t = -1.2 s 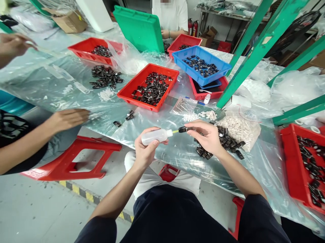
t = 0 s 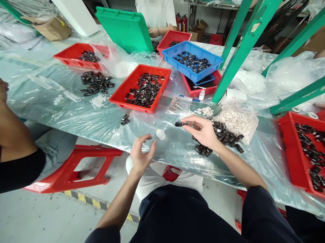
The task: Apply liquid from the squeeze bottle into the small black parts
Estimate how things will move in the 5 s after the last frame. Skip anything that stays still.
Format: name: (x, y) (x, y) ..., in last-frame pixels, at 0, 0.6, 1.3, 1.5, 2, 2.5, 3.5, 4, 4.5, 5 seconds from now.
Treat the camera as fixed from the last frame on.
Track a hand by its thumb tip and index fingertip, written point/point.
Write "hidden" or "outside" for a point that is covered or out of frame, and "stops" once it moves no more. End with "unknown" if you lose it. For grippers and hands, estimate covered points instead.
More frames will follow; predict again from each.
small glossy black part: (179, 124) (176, 127) (171, 134) (171, 136) (171, 137) (172, 139) (124, 123) stops
left hand: (157, 142)/(153, 135) (172, 147)/(175, 146) (166, 137)/(165, 137) (167, 138)/(166, 138) (168, 139)/(166, 141) (170, 142)/(172, 137) (128, 132)/(124, 130) (153, 147)/(155, 146) (153, 141)/(155, 140) (164, 136)/(160, 130)
right hand: (181, 126)/(180, 123) (179, 129)/(177, 126) (175, 136)/(173, 133) (174, 137)/(171, 134) (174, 138)/(171, 134) (174, 140)/(171, 137) (194, 137)/(192, 135) (190, 143)/(183, 141) (192, 140)/(184, 141) (183, 145)/(183, 142)

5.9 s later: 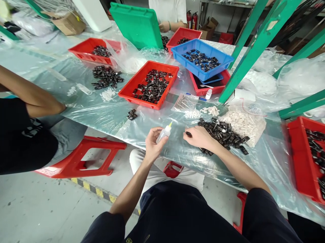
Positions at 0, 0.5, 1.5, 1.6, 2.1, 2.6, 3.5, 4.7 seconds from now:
translucent squeeze bottle with yellow nozzle: (164, 134) (161, 132) (153, 129) (153, 129) (154, 129) (153, 130) (153, 132) (150, 130)
small glossy black part: (188, 134) (192, 124) (181, 130) (181, 131) (181, 133) (181, 134) (180, 136) (180, 131)
left hand: (168, 136)/(163, 130) (160, 132)/(161, 129) (155, 129)/(158, 126) (155, 129)/(158, 126) (156, 130)/(159, 126) (153, 131)/(158, 127) (152, 131)/(156, 128) (150, 133)/(155, 125)
right hand: (185, 133)/(190, 141) (190, 128)/(187, 125) (180, 134)/(177, 132) (180, 134)/(177, 133) (182, 136)/(175, 134) (182, 137)/(173, 134) (182, 138)/(173, 134) (182, 133)/(175, 128)

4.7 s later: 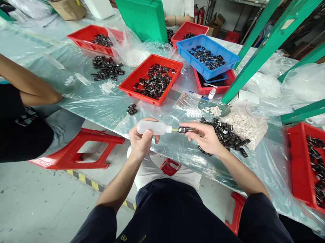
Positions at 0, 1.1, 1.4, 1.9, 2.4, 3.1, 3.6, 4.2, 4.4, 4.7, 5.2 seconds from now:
translucent squeeze bottle with yellow nozzle: (153, 128) (154, 129) (154, 129) (163, 125) (166, 125) stops
small glossy black part: (182, 130) (183, 131) (183, 130) (189, 123) (190, 120) (190, 126) (187, 126) (184, 131) (184, 132) (181, 133) (147, 111)
left hand: (152, 131)/(156, 122) (152, 132)/(156, 125) (153, 132)/(158, 123) (166, 131)/(158, 122) (170, 129)/(165, 120) (179, 135)/(180, 133) (182, 134)/(182, 134) (180, 130)/(180, 130) (181, 131)/(181, 130) (182, 138)/(180, 133) (144, 122)/(137, 117)
right hand: (185, 133)/(177, 126) (186, 134)/(179, 128) (185, 133)/(179, 128) (187, 126)/(187, 122) (188, 124)/(191, 121) (188, 127)/(191, 126) (186, 128)/(186, 126) (183, 134)/(183, 131) (183, 135)/(182, 133) (181, 138)/(180, 134) (205, 137)/(199, 135)

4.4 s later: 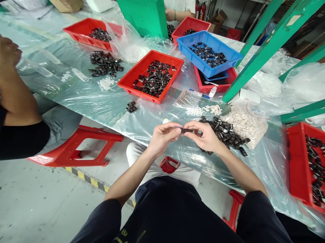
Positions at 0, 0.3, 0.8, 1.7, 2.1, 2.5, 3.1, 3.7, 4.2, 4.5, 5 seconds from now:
translucent squeeze bottle with yellow nozzle: (166, 122) (166, 122) (166, 122) (166, 122) (166, 122) (166, 122) (167, 125) (163, 122) (163, 128) (162, 129) (160, 129)
small glossy black part: (184, 130) (181, 132) (147, 109) stops
small glossy black part: hidden hidden hidden (191, 126) (193, 123) (196, 127) (188, 133) (191, 119) (188, 122) (187, 123) (186, 127)
left hand: (181, 129)/(181, 128) (182, 136)/(181, 131) (144, 120)/(137, 115) (150, 120)/(159, 122) (154, 122)/(158, 120) (163, 125)/(162, 119) (170, 129)/(167, 124) (161, 127)/(163, 120) (162, 128)/(164, 125) (161, 128)/(163, 125) (159, 129)/(162, 124)
right hand: (183, 133)/(183, 131) (181, 136)/(180, 132) (205, 136)/(199, 133) (191, 129)/(189, 127) (190, 124)/(189, 128) (191, 128)/(195, 133) (185, 133)/(189, 134) (191, 122)/(190, 120) (187, 124)/(187, 123) (187, 125)/(185, 124) (186, 129)/(182, 126)

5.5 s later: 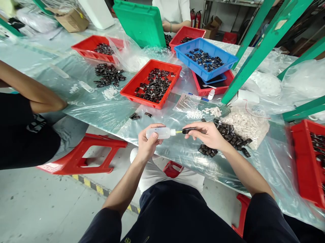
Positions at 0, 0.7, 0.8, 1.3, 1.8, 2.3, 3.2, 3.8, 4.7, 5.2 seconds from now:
translucent squeeze bottle with yellow nozzle: (159, 133) (160, 135) (160, 135) (160, 137) (159, 138) (159, 138) (157, 138) (156, 138) (155, 140) (153, 140)
small glossy black part: (186, 131) (186, 131) (186, 131) (186, 133) (185, 136) (187, 132) (187, 131) (186, 131) (186, 135) (184, 138)
left hand: (157, 132)/(164, 128) (158, 132)/(164, 131) (158, 132)/(163, 131) (159, 134)/(162, 131) (162, 136)/(162, 133) (158, 137)/(160, 132) (158, 138)/(161, 131) (153, 138)/(159, 130) (151, 142)/(158, 133) (152, 141)/(158, 134)
right hand: (187, 132)/(180, 130) (187, 132)/(181, 130) (187, 132)/(181, 130) (187, 133)/(180, 132) (186, 136)/(180, 135) (188, 134)/(181, 132) (191, 128)/(181, 130) (190, 134)/(182, 127) (190, 139)/(183, 132) (189, 141)/(181, 134)

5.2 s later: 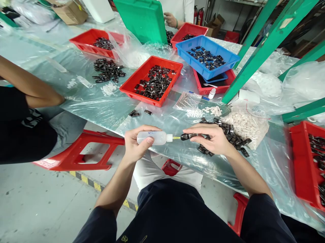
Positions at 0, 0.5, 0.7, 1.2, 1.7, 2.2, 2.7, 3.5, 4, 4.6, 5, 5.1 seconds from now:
translucent squeeze bottle with yellow nozzle: (153, 138) (154, 138) (155, 137) (166, 130) (170, 127) (170, 127) (170, 127) hidden hidden hidden hidden hidden
small glossy black part: (185, 136) (185, 134) (186, 132) (193, 119) (199, 116) (203, 115) (196, 118) (185, 129) stops
left hand: (151, 138)/(158, 132) (152, 139)/(158, 131) (152, 139)/(159, 130) (171, 136)/(167, 127) (168, 135)/(166, 129) (183, 137)/(192, 131) (186, 134)/(187, 126) (183, 133)/(179, 120) (181, 131)/(180, 123) (180, 131)/(177, 119) (179, 135)/(177, 121) (181, 137)/(179, 122)
right hand: (189, 139)/(181, 132) (189, 138)/(182, 131) (190, 136)/(182, 129) (194, 122)/(192, 118) (198, 119)/(200, 115) (202, 117)/(204, 113) (196, 121)/(197, 118) (186, 132)/(185, 130) stops

